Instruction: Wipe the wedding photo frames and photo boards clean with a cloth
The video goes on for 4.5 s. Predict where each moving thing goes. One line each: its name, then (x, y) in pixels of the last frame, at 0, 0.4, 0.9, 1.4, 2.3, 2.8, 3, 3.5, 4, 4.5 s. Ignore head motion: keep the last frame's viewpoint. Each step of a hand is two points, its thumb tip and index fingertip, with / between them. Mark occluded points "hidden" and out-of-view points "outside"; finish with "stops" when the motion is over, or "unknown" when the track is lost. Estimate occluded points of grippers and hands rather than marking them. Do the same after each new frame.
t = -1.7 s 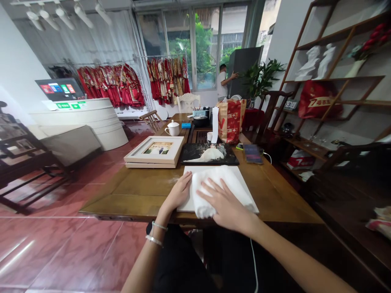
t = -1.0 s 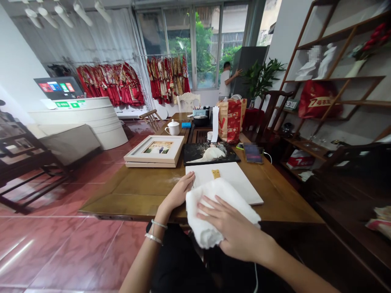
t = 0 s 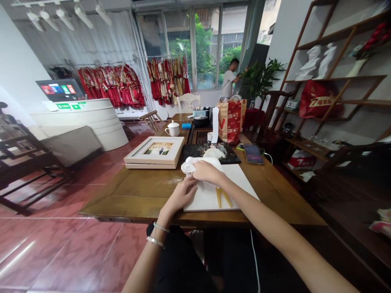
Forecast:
white cloth: (202, 167) (232, 168) (239, 203) (240, 168) (241, 166) (264, 214) (251, 194) (237, 180) (236, 180) (231, 191)
right hand: (190, 175)/(191, 170) (224, 173)/(219, 167) (244, 228)/(217, 202) (234, 179)/(224, 167) (232, 174)/(223, 162) (269, 239)/(233, 206) (248, 206)/(227, 184) (228, 194)/(215, 175) (228, 185)/(218, 172) (235, 213)/(208, 193)

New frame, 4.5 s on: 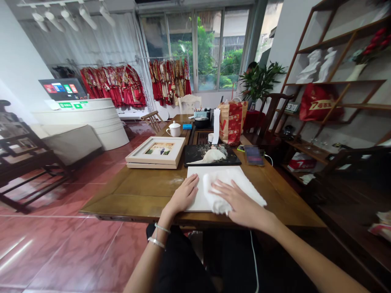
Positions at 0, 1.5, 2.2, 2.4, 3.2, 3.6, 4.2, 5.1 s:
white cloth: (231, 191) (239, 185) (209, 169) (231, 170) (239, 185) (224, 176) (245, 175) (255, 196)
right hand: (235, 213)/(209, 193) (241, 202)/(221, 186) (207, 177)/(200, 172) (225, 179)/(216, 170) (239, 200)/(222, 183) (223, 195)/(205, 180) (240, 188)/(228, 173) (258, 217)/(231, 192)

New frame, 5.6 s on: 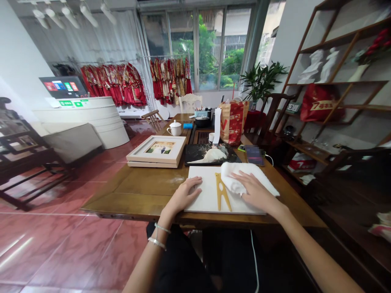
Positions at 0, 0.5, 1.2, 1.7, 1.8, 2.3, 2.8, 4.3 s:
white cloth: (247, 178) (250, 193) (233, 208) (230, 171) (224, 171) (235, 211) (215, 203) (225, 171)
left hand: (201, 190)/(204, 182) (201, 190)/(204, 182) (200, 189)/(205, 181) (201, 190)/(205, 182) (201, 190)/(205, 181) (200, 189)/(205, 181) (194, 183)/(200, 175) (201, 190)/(205, 185)
right hand: (245, 194)/(227, 176) (247, 207)/(226, 185) (243, 236)/(209, 210) (222, 182)/(211, 168) (218, 185)/(205, 170) (241, 238)/(210, 215) (202, 222)/(192, 198) (223, 187)/(210, 172)

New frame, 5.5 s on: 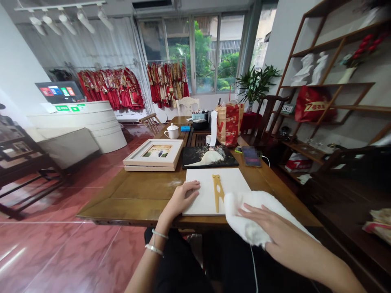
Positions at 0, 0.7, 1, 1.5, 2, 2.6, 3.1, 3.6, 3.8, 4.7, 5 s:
white cloth: (263, 216) (261, 203) (260, 208) (233, 175) (246, 189) (230, 198) (235, 176) (214, 206) (221, 207) (207, 171) (238, 169)
left hand: (200, 193)/(202, 188) (200, 193)/(203, 188) (200, 193)/(202, 188) (200, 193)/(203, 188) (199, 193)/(203, 188) (199, 192)/(203, 187) (199, 192)/(202, 187) (189, 184)/(194, 176) (193, 187)/(197, 178) (198, 193)/(204, 188) (198, 193)/(203, 187)
right hand: (270, 242)/(238, 214) (263, 227)/(235, 199) (262, 219)/(243, 196) (227, 187)/(216, 174) (248, 202)/(234, 185) (235, 225)/(207, 201) (227, 185)/(219, 173) (210, 232)/(189, 209) (226, 237)/(198, 215) (204, 181)/(198, 175) (229, 176)/(225, 171)

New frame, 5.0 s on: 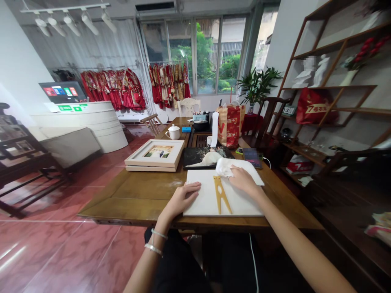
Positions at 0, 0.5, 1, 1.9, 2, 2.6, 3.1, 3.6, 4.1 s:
white cloth: (238, 170) (221, 187) (240, 199) (256, 203) (247, 183) (258, 206) (237, 170) (230, 201) (232, 175)
left hand: (199, 193)/(203, 187) (191, 185)/(198, 181) (201, 196)/(203, 185) stops
right hand: (230, 177)/(226, 172) (214, 205)/(200, 188) (246, 214)/(223, 197) (263, 222)/(236, 198) (246, 198)/(230, 179) (260, 228)/(232, 202) (225, 174)/(221, 168) (233, 227)/(205, 203) (223, 181)/(216, 172)

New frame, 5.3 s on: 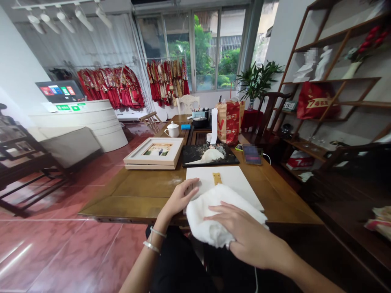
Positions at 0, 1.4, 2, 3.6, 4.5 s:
white cloth: (222, 214) (231, 168) (252, 208) (240, 167) (231, 171)
left hand: (198, 189)/(201, 181) (200, 197)/(203, 189) (199, 197)/(202, 188) (201, 197)/(204, 185) (201, 197)/(204, 185)
right hand: (232, 241)/(203, 223) (227, 175)/(220, 169) (255, 230)/(229, 205) (233, 176)/(225, 165) (223, 178)/(217, 164)

